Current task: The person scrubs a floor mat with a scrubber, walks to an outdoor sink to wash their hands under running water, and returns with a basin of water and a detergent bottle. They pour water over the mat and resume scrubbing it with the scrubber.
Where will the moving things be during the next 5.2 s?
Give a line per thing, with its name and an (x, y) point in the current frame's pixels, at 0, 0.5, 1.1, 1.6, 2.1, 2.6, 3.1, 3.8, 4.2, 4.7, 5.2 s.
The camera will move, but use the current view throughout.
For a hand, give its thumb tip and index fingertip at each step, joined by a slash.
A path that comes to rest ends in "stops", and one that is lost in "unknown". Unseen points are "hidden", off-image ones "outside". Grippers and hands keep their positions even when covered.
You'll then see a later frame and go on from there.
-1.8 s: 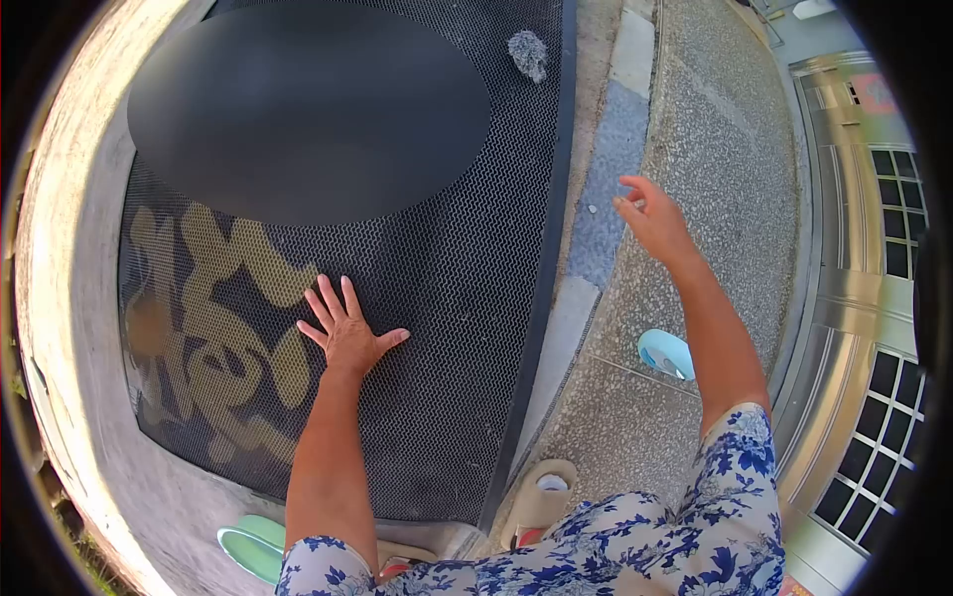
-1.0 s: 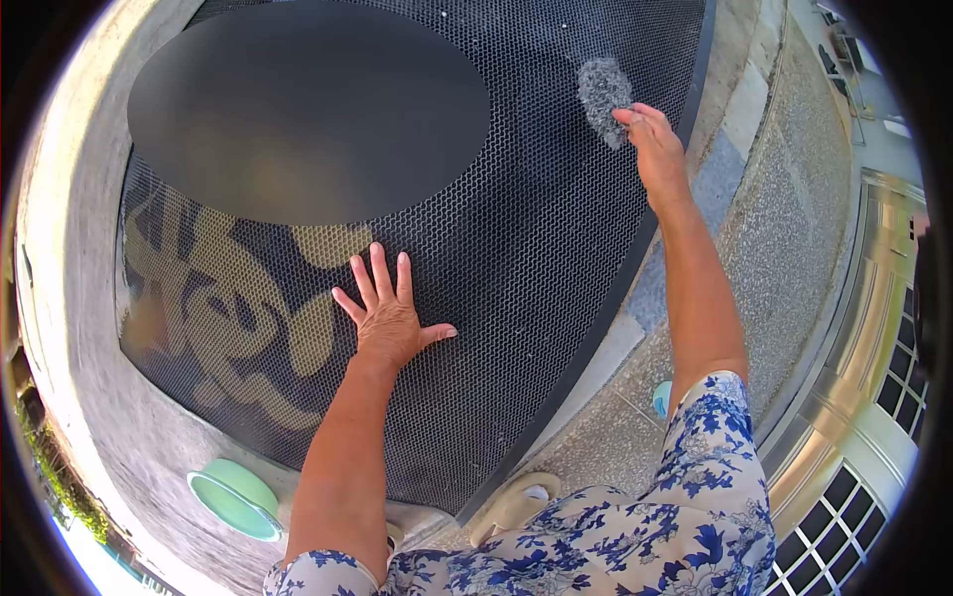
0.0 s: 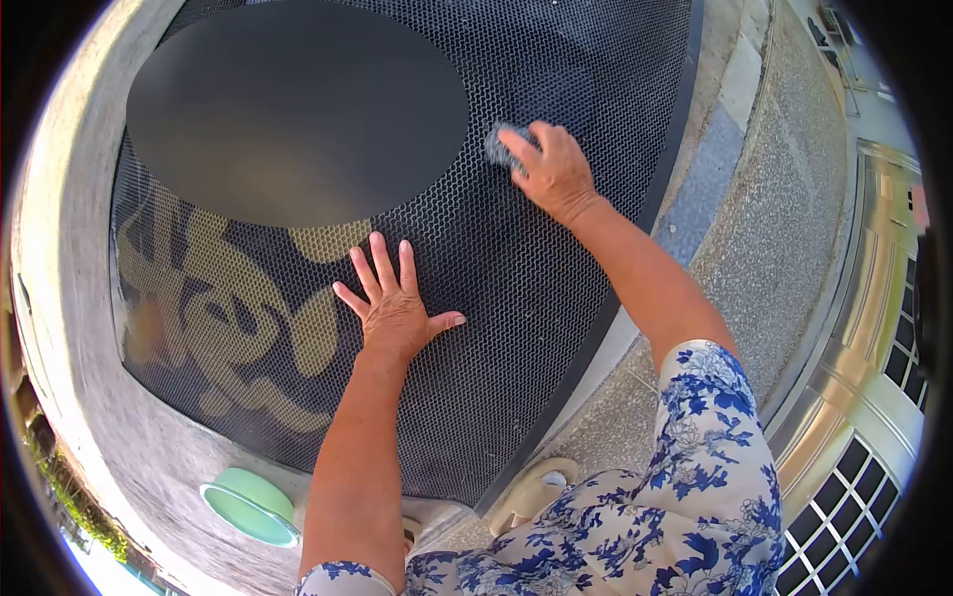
gray steel wool scrubber: (506, 145) (475, 155) (588, 136) (592, 171) (516, 211) (407, 223) (358, 234) (337, 215) (325, 204) (318, 344) (325, 437)
right hand: (515, 167)/(503, 136) (497, 174)/(474, 152) (586, 161)/(588, 129) (589, 196)/(594, 163) (529, 234)/(511, 206) (443, 234)/(415, 208) (399, 235)/(370, 204) (563, 63)/(579, 40) (375, 197)/(342, 167) (446, 288)/(419, 266) (357, 414)/(332, 400)

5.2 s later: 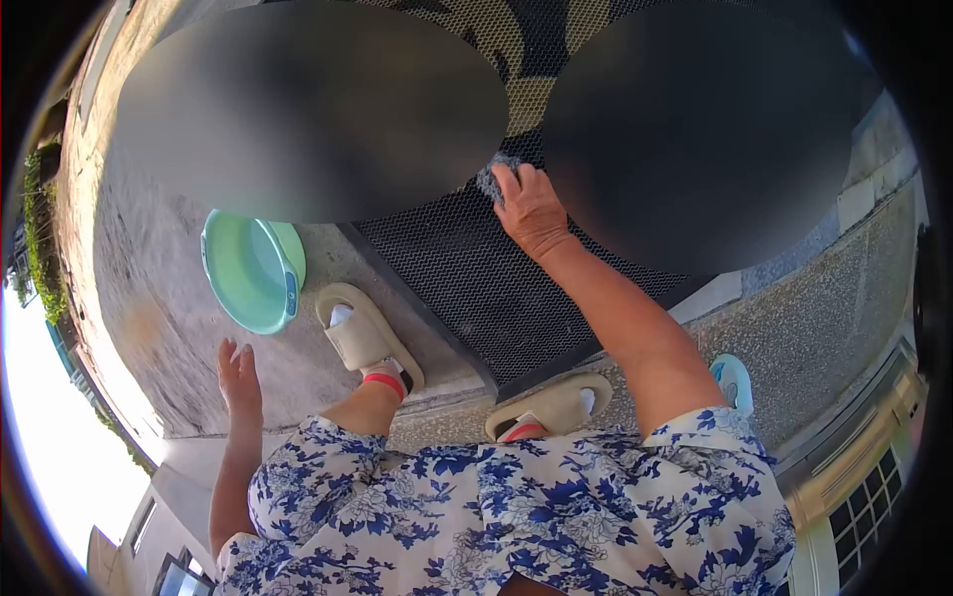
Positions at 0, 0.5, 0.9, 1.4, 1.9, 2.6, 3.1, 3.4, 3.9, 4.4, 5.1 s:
gray steel wool scrubber: (496, 177) (586, 106) (642, 164) hidden hidden (521, 264) hidden hidden hidden hidden (589, 23)
green plastic basin with blue handles: (253, 270) (253, 270) (253, 270) (251, 260) (335, 209) (455, 187) (319, 156) (240, 214) (220, 263) (237, 293) (239, 305)
left hand: (247, 352)/(225, 339) (251, 348)/(265, 356) (260, 312)/(283, 316) (266, 325)/(264, 315) (288, 285)/(276, 250) (362, 235)/(367, 178) (249, 240)/(244, 199) (215, 294)/(210, 271) (225, 329)/(224, 315) (252, 337)/(258, 330) (265, 349)/(277, 361)
right hand: (500, 200)/(498, 166) (582, 128)/(596, 101) (640, 193)/(653, 164) (642, 229)/(659, 203) (627, 243)/(647, 219) (563, 224)/(559, 214) (597, 159)/(621, 146) (547, 146)/(568, 117) (674, 108)/(698, 100) (690, 114)/(713, 104) (568, 48)/(582, 23)

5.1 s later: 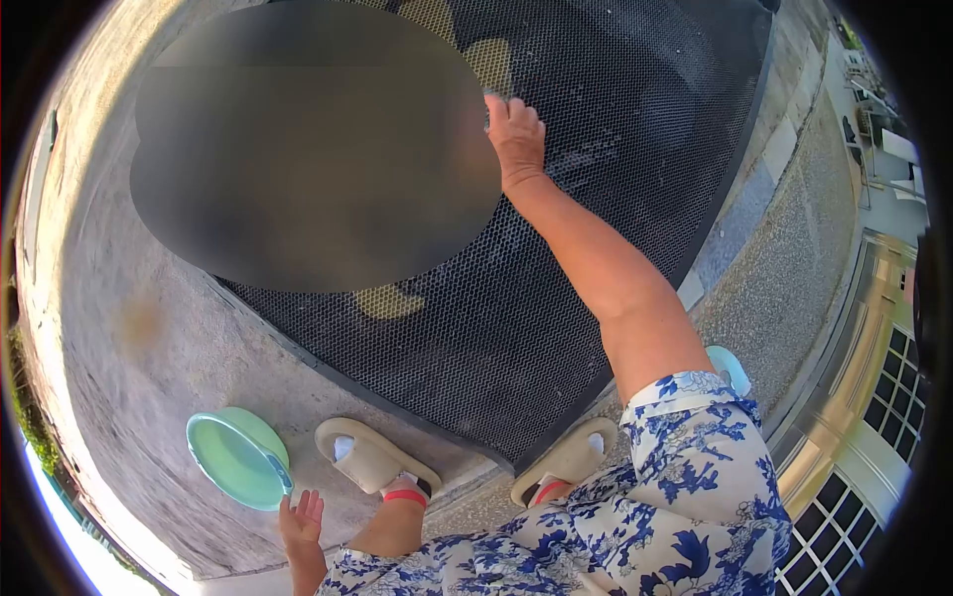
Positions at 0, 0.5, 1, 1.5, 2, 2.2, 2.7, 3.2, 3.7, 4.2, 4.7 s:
gray steel wool scrubber: (496, 97) (478, 121) (598, 141) (639, 209) (545, 260) (499, 285) (387, 346) (389, 356) (340, 327) (294, 296) (312, 304)
green plastic basin with blue handles: (238, 457) (238, 457) (238, 457) (238, 457) (238, 457) (238, 457) (238, 457) (238, 457) (239, 459) (225, 423) (221, 353)
left hand: (281, 494)/(295, 500) (285, 500)/(297, 507) (287, 506)/(297, 513) (277, 500)/(285, 508) (274, 498)/(286, 494) (272, 494)/(287, 487) (270, 494)/(290, 494) (269, 494)/(291, 486) (277, 484)/(289, 480) (248, 482)/(234, 468) (217, 436)/(195, 412)
right hand: (481, 130)/(490, 100) (474, 157)/(480, 128) (594, 160)/(611, 137) (622, 229)/(635, 207) (523, 245)/(517, 218) (481, 317)/(467, 295) (412, 351)/(385, 346) (401, 344)/(376, 339) (384, 254)/(369, 222) (313, 306)/(291, 299) (346, 318)/(322, 303)

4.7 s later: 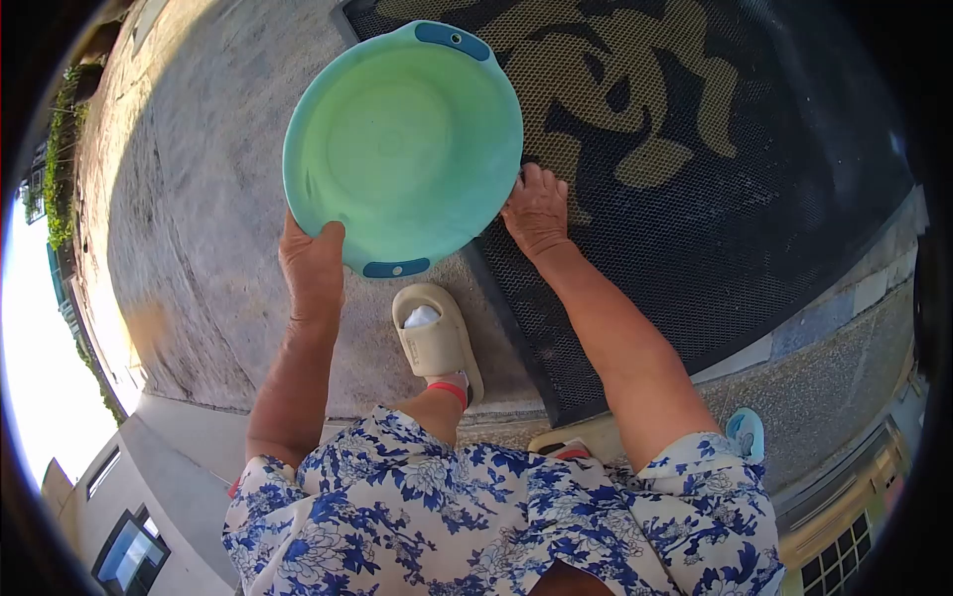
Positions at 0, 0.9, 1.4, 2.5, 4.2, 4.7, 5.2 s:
gray steel wool scrubber: (500, 164) (525, 196) (565, 157) (610, 121) hidden (613, 259) (666, 260)
green plastic basin with blue handles: (402, 148) (291, 248) (277, 268) stops
left hand: (335, 227)/(323, 190) (298, 306)/(292, 297) (288, 309)/(307, 308) (311, 358)/(331, 361) unknown
right hand: (515, 196)/(502, 171) (548, 202)/(524, 193) (577, 181)/(563, 149) (617, 143)/(606, 115) unknown

